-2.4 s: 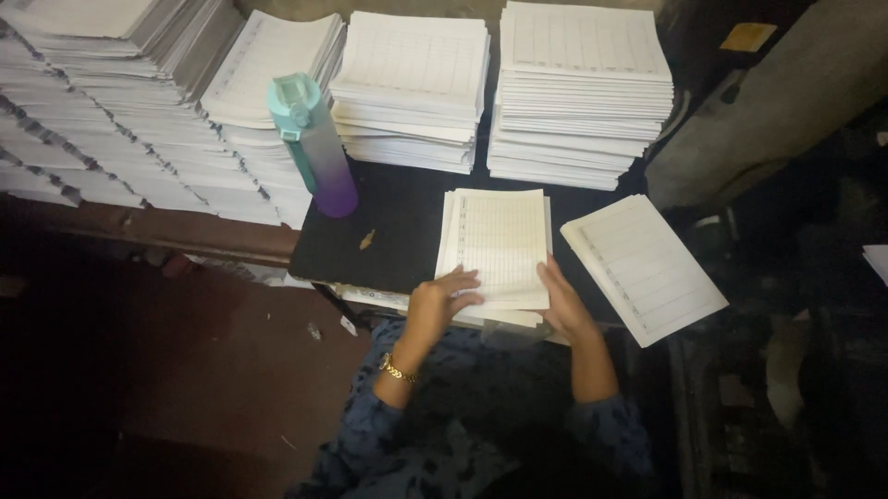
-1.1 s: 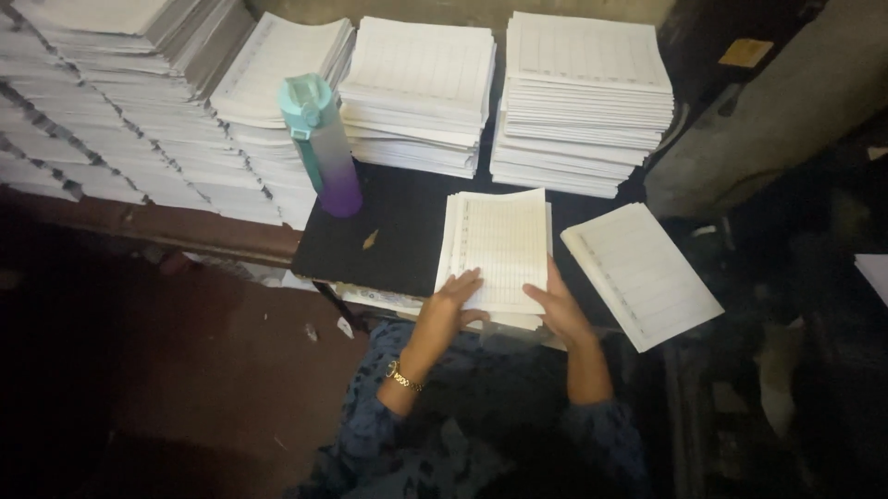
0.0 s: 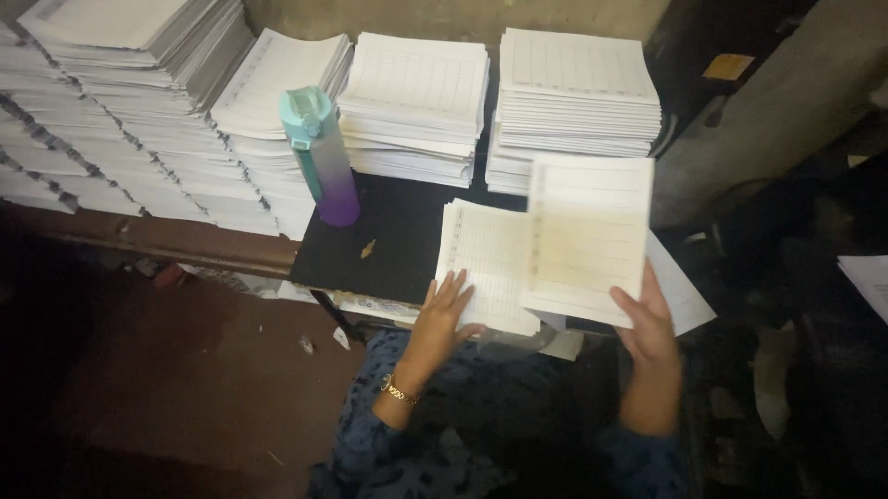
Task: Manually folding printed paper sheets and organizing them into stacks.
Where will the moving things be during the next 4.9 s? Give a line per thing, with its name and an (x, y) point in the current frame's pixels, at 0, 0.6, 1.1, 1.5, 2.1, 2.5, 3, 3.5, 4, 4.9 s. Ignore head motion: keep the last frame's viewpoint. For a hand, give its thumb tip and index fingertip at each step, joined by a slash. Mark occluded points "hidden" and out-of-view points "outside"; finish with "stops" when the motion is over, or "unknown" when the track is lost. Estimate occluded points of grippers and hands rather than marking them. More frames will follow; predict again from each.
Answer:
bundle of folded printed sheets: (588, 238) (499, 258) (502, 255) (589, 242) (498, 255) (498, 257) (543, 247) (499, 256) (498, 255) (581, 233)
left hand: (484, 328)/(474, 286) (484, 321)/(483, 293) (466, 311)/(470, 270) (460, 308)/(470, 274) (483, 327)/(474, 282) (465, 300)/(466, 290) (444, 296)/(445, 266) (488, 329)/(457, 262) (474, 306)/(472, 292) (493, 325)/(474, 271)
right hand: (603, 293)/(629, 242) (523, 287)/(539, 253) (524, 294)/(543, 256) (606, 296)/(631, 250) (517, 291)/(538, 252) (549, 267)/(535, 255) (565, 288)/(593, 248) (525, 286)/(545, 247) (542, 269)/(538, 252) (596, 287)/(626, 235)

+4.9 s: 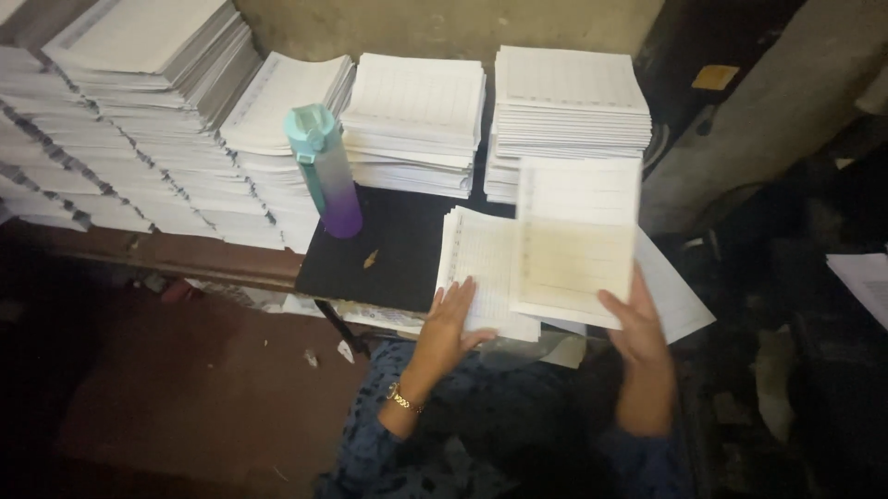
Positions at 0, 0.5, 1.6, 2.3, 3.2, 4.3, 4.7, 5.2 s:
bundle of folded printed sheets: (576, 241) (497, 264) (585, 243) (501, 264) (556, 253) (501, 265) stops
left hand: (493, 335)/(472, 281) (481, 328)/(476, 293) (464, 316)/(472, 284) (478, 322)/(472, 290) (443, 297)/(452, 269) (479, 316)/(479, 303) (471, 317)/(465, 275) (463, 307)/(465, 281)
right hand: (592, 294)/(620, 243) (516, 299)/(537, 260) (599, 297)/(625, 251) (521, 295)/(540, 259) (573, 296)/(595, 257) (537, 286)/(538, 266) (518, 301)/(537, 265) (522, 302)/(540, 263)

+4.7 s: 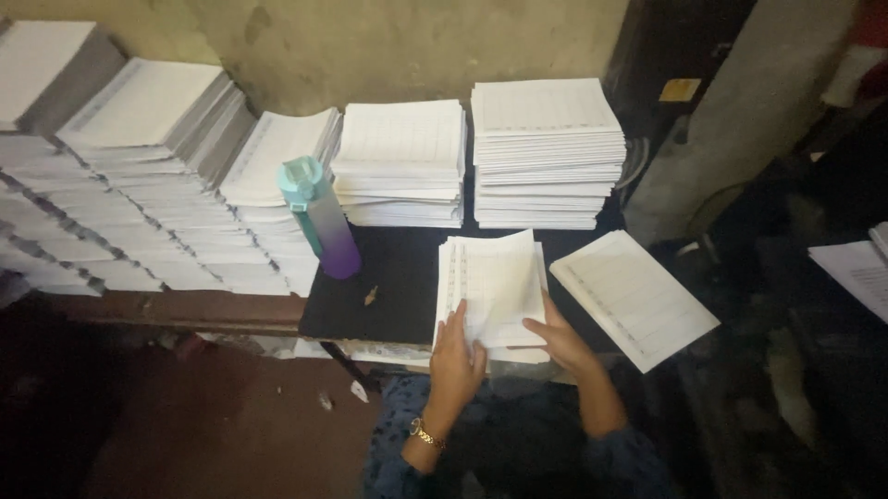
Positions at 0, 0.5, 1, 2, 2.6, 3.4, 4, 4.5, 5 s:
bundle of folded printed sheets: (499, 291) (498, 290) (578, 258) (503, 289) (564, 266) (492, 298) (499, 290) (488, 298) (506, 255)
left hand: (475, 344)/(464, 304) (466, 336)/(466, 310) (465, 343)/(468, 312) (486, 345)/(483, 324) (452, 342)/(461, 306) (467, 334)/(466, 326) (463, 343)/(477, 323) (465, 289)/(432, 277) (475, 280)/(456, 259)
right hand: (520, 325)/(536, 287) (524, 325)/(539, 284) (593, 314)/(617, 270) (547, 296)/(535, 282) (580, 312)/(606, 275) (548, 301)/(535, 283) (562, 305)/(558, 285) (504, 336)/(524, 300) (539, 286)/(550, 282)

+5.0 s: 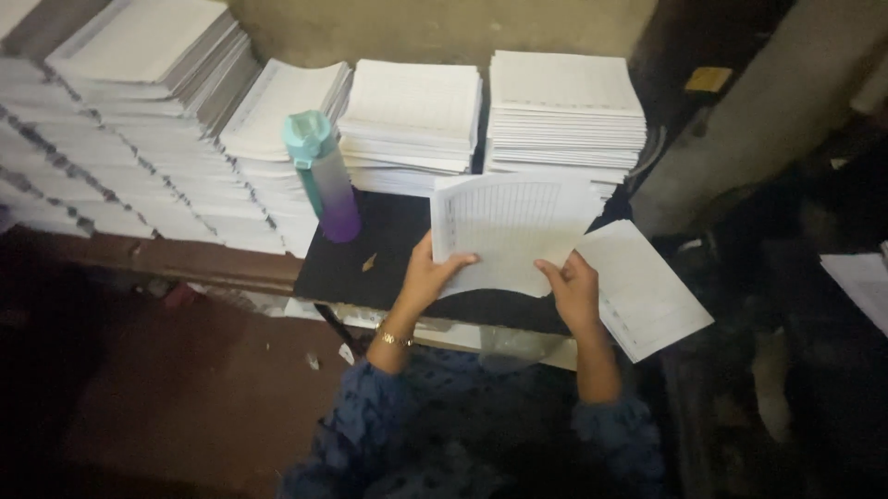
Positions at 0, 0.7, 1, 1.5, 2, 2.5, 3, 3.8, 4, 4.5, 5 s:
bundle of folded printed sheets: (511, 233) (508, 253) (508, 256) (509, 249) (511, 247) (515, 270) (507, 296) (510, 295) (508, 293) stops
left hand: (478, 255)/(460, 232) (483, 271)/(443, 217) (477, 265)/(449, 227) (476, 293)/(441, 218) (478, 285)/(443, 224) (470, 300)/(462, 287) (470, 323)/(468, 322) (468, 323)/(465, 322) (469, 323)/(466, 320) (467, 325)/(464, 323) (465, 342)/(463, 342)
right hand: (541, 266)/(552, 263) (530, 273)/(550, 250) (530, 276)/(546, 254) (532, 278)/(544, 255) (533, 277)/(546, 252) (532, 267)/(546, 254) (497, 300)/(494, 281) (449, 288)/(450, 277) (446, 272)/(449, 260) (443, 249)/(444, 239) (439, 241)/(441, 230)

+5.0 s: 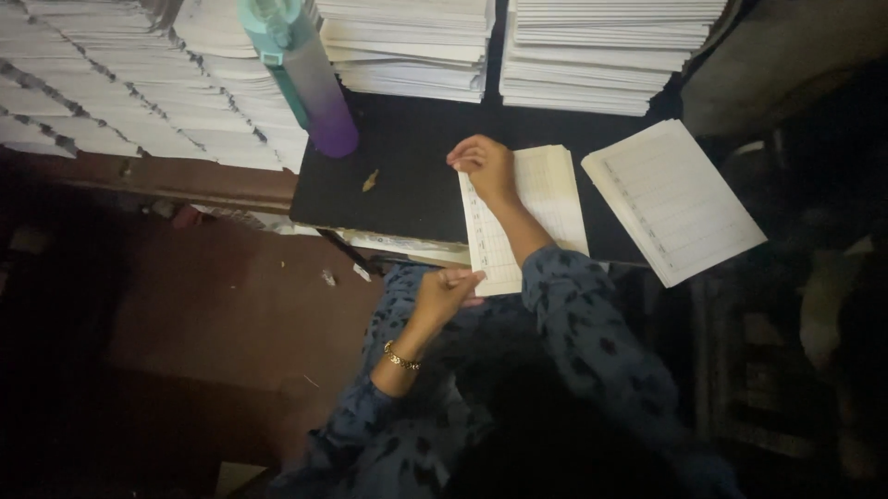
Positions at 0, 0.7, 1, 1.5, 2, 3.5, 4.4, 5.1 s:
bundle of folded printed sheets: (524, 219) (529, 208) (526, 209) (518, 226) (520, 193) outside outside outside
left hand: (481, 277)/(478, 275) (485, 277)/(486, 278) (487, 272)/(485, 272) (476, 244)/(474, 249) (466, 230)/(451, 198) (361, 279)/(394, 272) (370, 300)/(395, 295) (433, 305)/(456, 305)
right hand: (451, 163)/(453, 150) (456, 147)/(457, 126) (474, 140)/(485, 103) (590, 258)/(582, 276) (560, 234)/(579, 211) outside (490, 128)/(484, 92) (653, 251)/(662, 232)

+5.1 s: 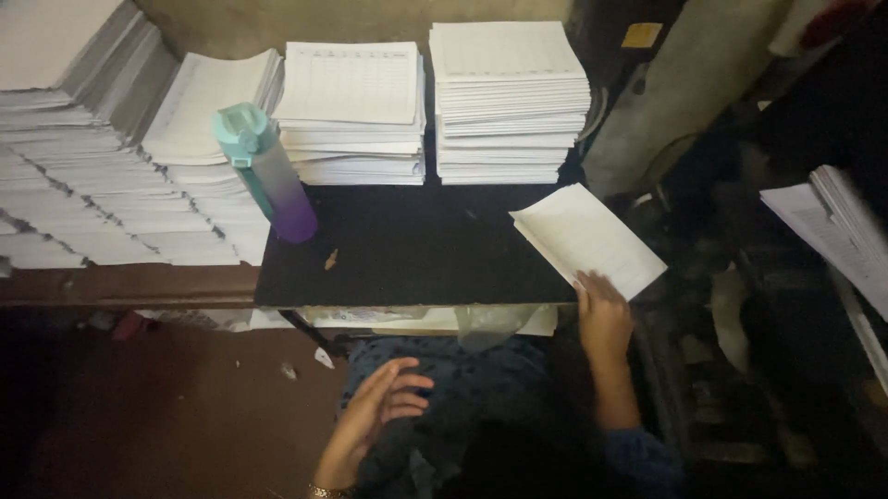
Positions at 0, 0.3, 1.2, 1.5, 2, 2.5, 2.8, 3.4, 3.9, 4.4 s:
folded printed sheet: (588, 244) (477, 278) (446, 302) (439, 314) (408, 310) (410, 309) (410, 312) stops
folded printed sheet: hidden (590, 248) (590, 248) (590, 248) (590, 248) (591, 249) (585, 261) (460, 318) (461, 311) (448, 297)
left hand: (396, 365)/(417, 363) (418, 343)/(438, 338) (430, 347)/(439, 335) (435, 364)/(435, 352) (398, 348)/(394, 344) (405, 337)/(395, 347) (406, 346)/(396, 357) (421, 354)/(408, 340) (420, 362)/(407, 348) (412, 366)/(412, 370)
right hand: (577, 289)/(581, 273) (481, 323)/(480, 317) (487, 317)/(479, 307) (513, 315)/(509, 301) (585, 297)/(601, 278) (587, 297)/(599, 279) (609, 299)/(620, 286) (432, 382)/(422, 363) (516, 328)/(510, 322) (488, 324)/(484, 312)

